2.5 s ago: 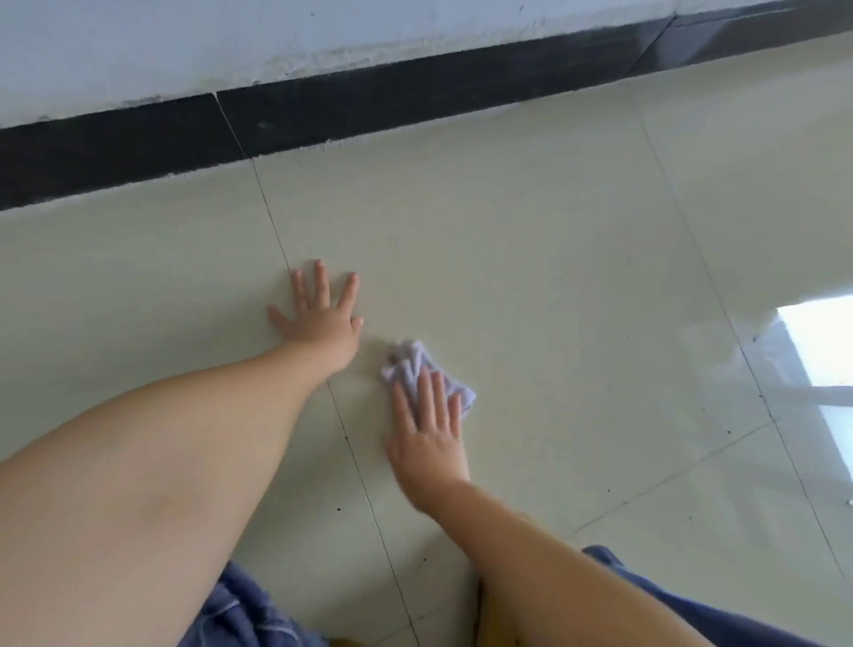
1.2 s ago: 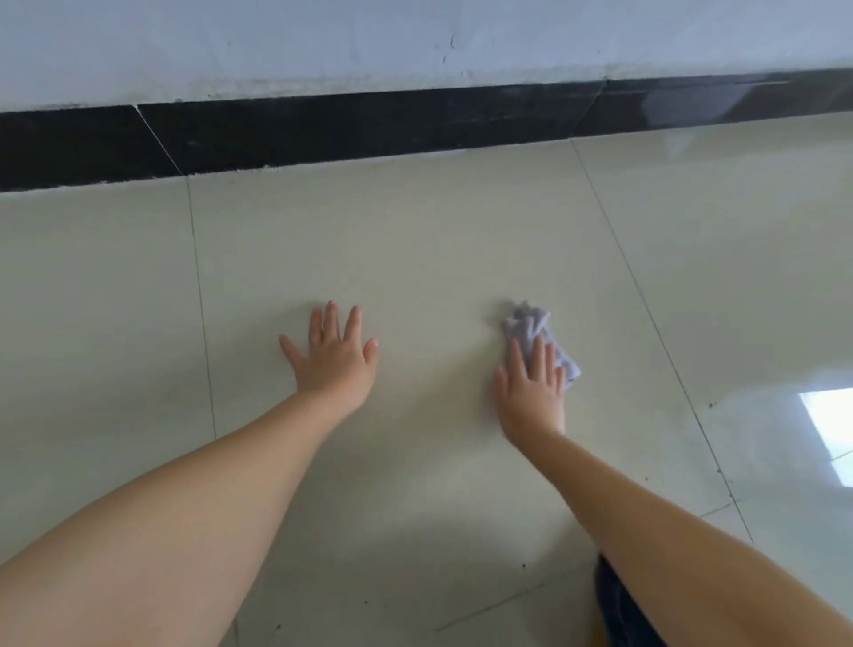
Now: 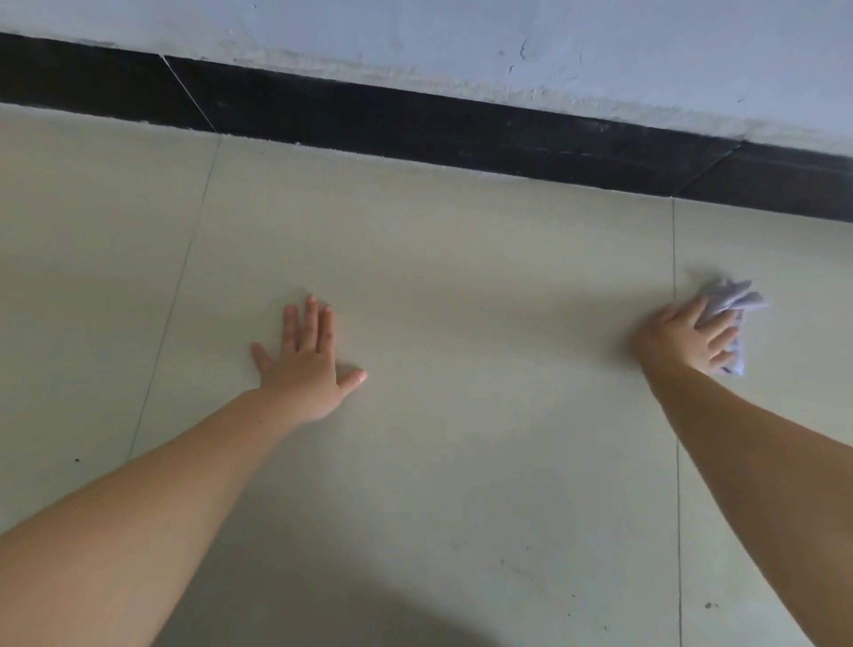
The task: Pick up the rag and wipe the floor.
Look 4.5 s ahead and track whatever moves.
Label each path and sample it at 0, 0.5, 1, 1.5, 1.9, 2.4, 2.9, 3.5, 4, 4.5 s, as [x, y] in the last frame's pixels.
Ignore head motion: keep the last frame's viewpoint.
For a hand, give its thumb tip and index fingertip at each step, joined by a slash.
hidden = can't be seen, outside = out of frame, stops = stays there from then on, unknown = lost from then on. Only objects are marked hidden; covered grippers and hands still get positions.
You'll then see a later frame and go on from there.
light purple rag: [728, 317] [447, 199] [455, 246] [683, 271] [291, 274] [789, 267] [473, 225] [520, 258] [835, 356] [663, 396]
left hand: [364, 367]/[323, 307] [450, 413]/[396, 342] [425, 410]/[397, 355] [373, 354]/[360, 315] [341, 311]/[312, 274] [496, 338]/[478, 286] [446, 340]/[424, 295] [450, 347]/[427, 302] [446, 339]/[426, 295] [450, 322]/[428, 296]
right hand: [674, 312]/[706, 300] [435, 235]/[427, 192] [424, 280]/[432, 245] [636, 275]/[655, 254] [321, 322]/[293, 282] [743, 269]/[764, 256] [482, 258]/[464, 222] [492, 300]/[495, 256] [781, 350]/[803, 339] [627, 426]/[639, 386]

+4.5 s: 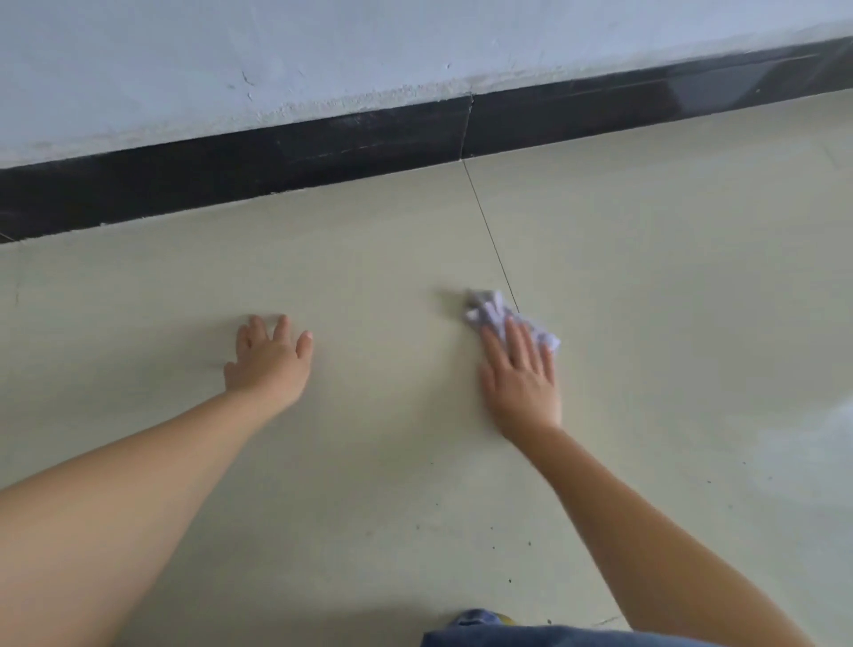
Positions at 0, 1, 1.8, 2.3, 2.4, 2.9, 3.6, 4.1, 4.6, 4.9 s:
light purple rag: [508, 321] [569, 256] [420, 234] [563, 278] [498, 334] [681, 233] [781, 327] [658, 318] [507, 260] [697, 205]
left hand: [301, 331]/[280, 317] [456, 311]/[420, 261] [465, 342]/[404, 275] [469, 340]/[409, 265] [473, 337]/[411, 264] [461, 342]/[407, 264] [513, 321]/[503, 275] [510, 319]/[503, 277] [508, 316]/[472, 267] [512, 309]/[484, 264]
right hand: [489, 359]/[489, 322] [537, 277]/[547, 246] [410, 275]/[403, 241] [528, 306]/[547, 279] [466, 378]/[485, 344] [636, 251]/[655, 239] [738, 333]/[758, 315] [655, 362]/[639, 325] [504, 298]/[485, 270] [659, 234]/[666, 204]

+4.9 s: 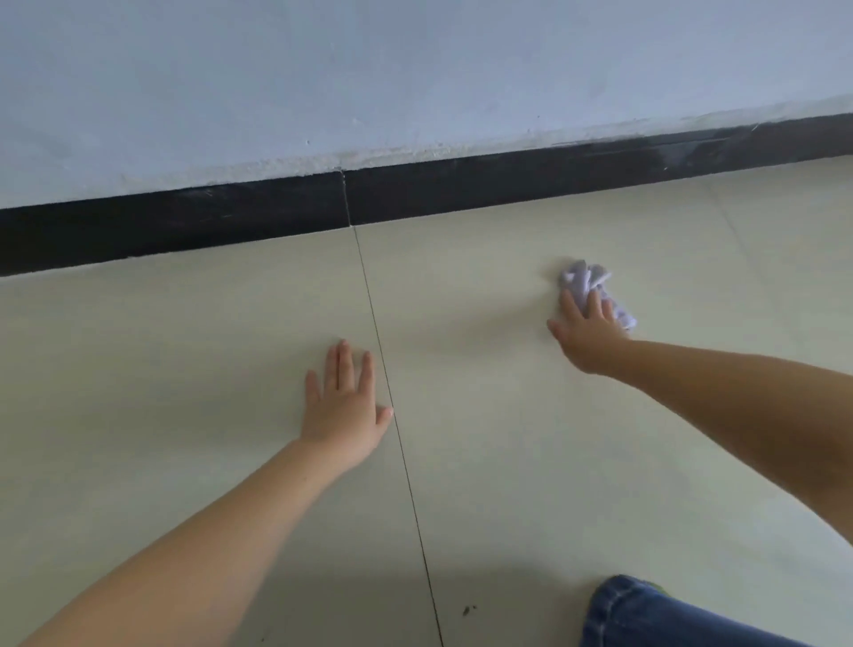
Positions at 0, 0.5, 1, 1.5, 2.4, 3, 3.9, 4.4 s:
light purple rag: [593, 289] [385, 251] [299, 333] [547, 262] [501, 432] [561, 421] [539, 283] [590, 235]
left hand: [389, 397]/[363, 344] [388, 435]/[366, 400] [323, 391]/[285, 372] [431, 359]/[409, 344] [470, 354]/[446, 337] [531, 363]/[509, 332] [514, 355]/[490, 306] [573, 348]/[530, 295]
right hand: [555, 318]/[567, 284] [385, 288]/[366, 260] [326, 367]/[292, 345] [524, 296]/[528, 265] [512, 496]/[488, 454] [550, 482]/[537, 438] [532, 319]/[515, 289] [580, 262]/[567, 243]

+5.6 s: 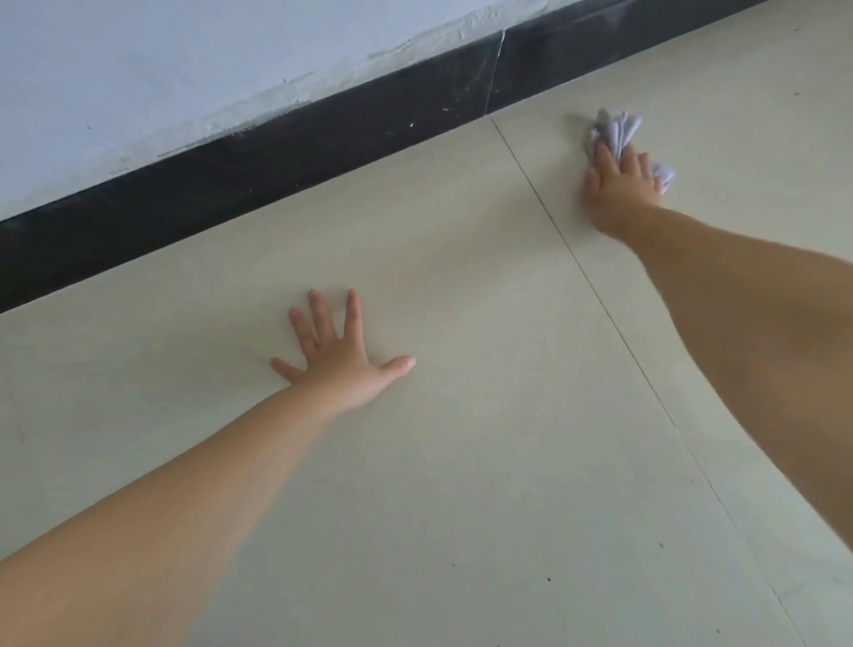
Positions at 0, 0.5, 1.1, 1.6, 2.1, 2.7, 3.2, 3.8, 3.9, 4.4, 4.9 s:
light purple rag: [624, 147] [444, 315] [400, 436] [655, 342] [639, 388] [594, 351] [515, 335] [419, 228] [479, 170] [581, 181] [754, 83]
left hand: [411, 357]/[350, 288] [414, 381]/[348, 294] [385, 331]/[355, 298] [393, 343]/[350, 292] [392, 346]/[348, 294] [497, 375]/[477, 322] [488, 378]/[465, 330] [519, 372]/[472, 355] [520, 366]/[486, 341] [549, 304]/[525, 260] [567, 277]/[544, 240]
right hand: [597, 170]/[604, 139] [456, 365]/[435, 336] [361, 514]/[364, 454] [594, 360]/[627, 327] [616, 435]/[611, 389] [602, 410]/[578, 347] [545, 375]/[498, 347] [443, 266]/[405, 247] [488, 211]/[457, 184] [573, 221]/[555, 183] [712, 109]/[726, 75]

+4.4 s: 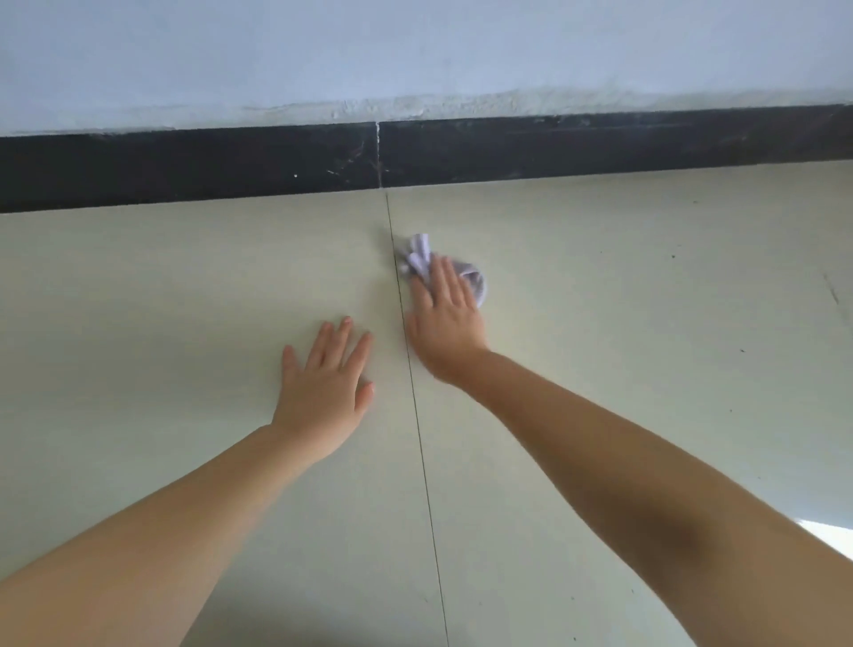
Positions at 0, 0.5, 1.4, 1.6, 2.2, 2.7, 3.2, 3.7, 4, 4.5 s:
light purple rag: [440, 271] [632, 234] [390, 412] [624, 352] [508, 385] [355, 484] [673, 449] [536, 385] [618, 377] [312, 200]
left hand: [370, 375]/[365, 326] [399, 355]/[395, 314] [350, 348]/[385, 301] [341, 343]/[386, 300] [337, 344]/[386, 301] [336, 343]/[384, 301] [346, 342]/[383, 304] [320, 359]/[352, 327] [314, 369]/[345, 338] outside
right hand: [417, 304]/[422, 266] [592, 245]/[615, 220] [368, 470]/[365, 423] [590, 375]/[602, 341] [506, 436]/[495, 388] [344, 553]/[340, 495] [652, 513]/[644, 429] [556, 448]/[523, 383] [603, 364]/[600, 354] [462, 305]/[255, 207]

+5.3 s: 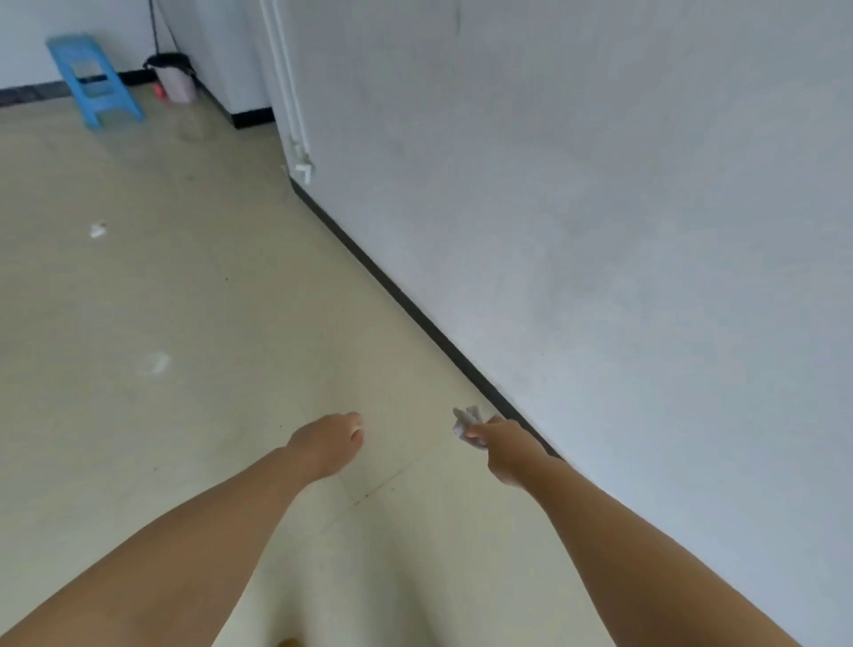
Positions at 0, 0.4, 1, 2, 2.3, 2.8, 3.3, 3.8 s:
light purple rag: [471, 426] [217, 336] [119, 198] [79, 64] [79, 47] [74, 23] outside outside
small white scrap: [357, 427] [119, 389] [32, 235] [26, 77] [23, 59] [17, 27] [19, 6] [15, 3]
left hand: [354, 424]/[348, 437] [109, 383]/[119, 387] [21, 226]/[32, 236] [20, 71]/[29, 78] [19, 53]/[25, 60] [14, 22]/[19, 28] [17, 1]/[20, 7] outside/[15, 5]
right hand: [504, 446]/[458, 423] [248, 346]/[210, 333] [149, 197]/[105, 194] [97, 68]/[70, 58] [95, 50]/[71, 47] [86, 29]/[66, 22] [77, 1]/[64, 0] outside

